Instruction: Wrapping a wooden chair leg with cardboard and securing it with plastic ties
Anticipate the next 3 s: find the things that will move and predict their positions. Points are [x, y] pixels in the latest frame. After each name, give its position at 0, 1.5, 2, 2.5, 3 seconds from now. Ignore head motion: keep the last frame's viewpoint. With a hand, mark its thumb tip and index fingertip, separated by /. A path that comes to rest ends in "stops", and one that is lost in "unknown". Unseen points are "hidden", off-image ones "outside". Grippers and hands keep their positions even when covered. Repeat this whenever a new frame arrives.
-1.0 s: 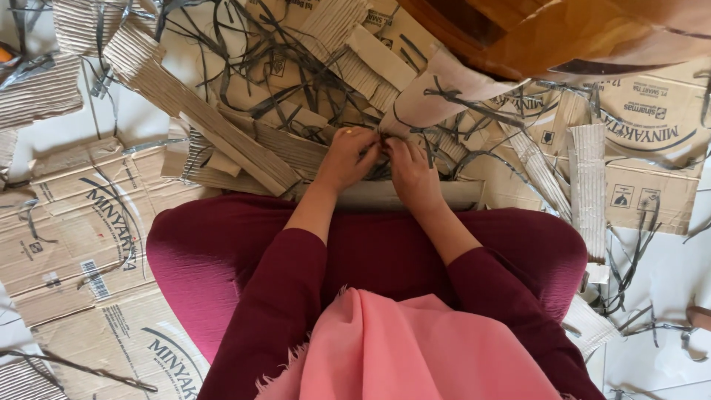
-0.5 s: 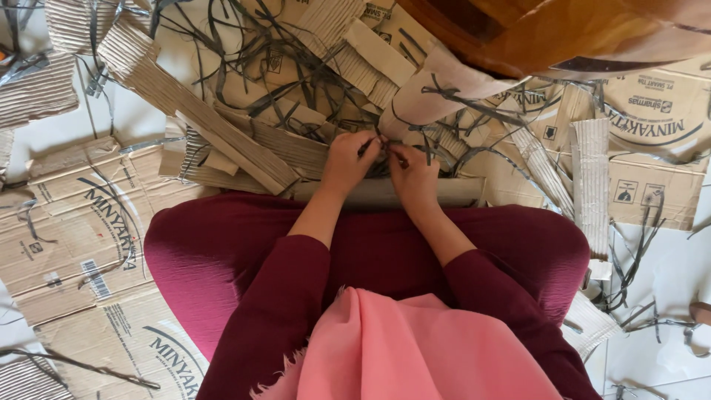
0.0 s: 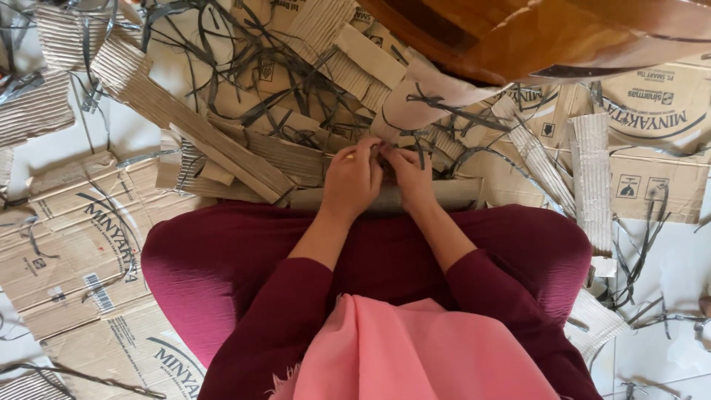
brown corrugated cardboard strip: [283, 156] [283, 156] [284, 161] [220, 151] [195, 134]
left hand: [372, 158]/[378, 141] [346, 140]/[352, 135] [322, 189]/[326, 174] [298, 186]/[289, 144] [291, 163]/[275, 148]
right hand: [389, 154]/[382, 158] [396, 150]/[394, 147] [360, 207]/[385, 166] [324, 199]/[335, 198] [298, 104]/[324, 119]

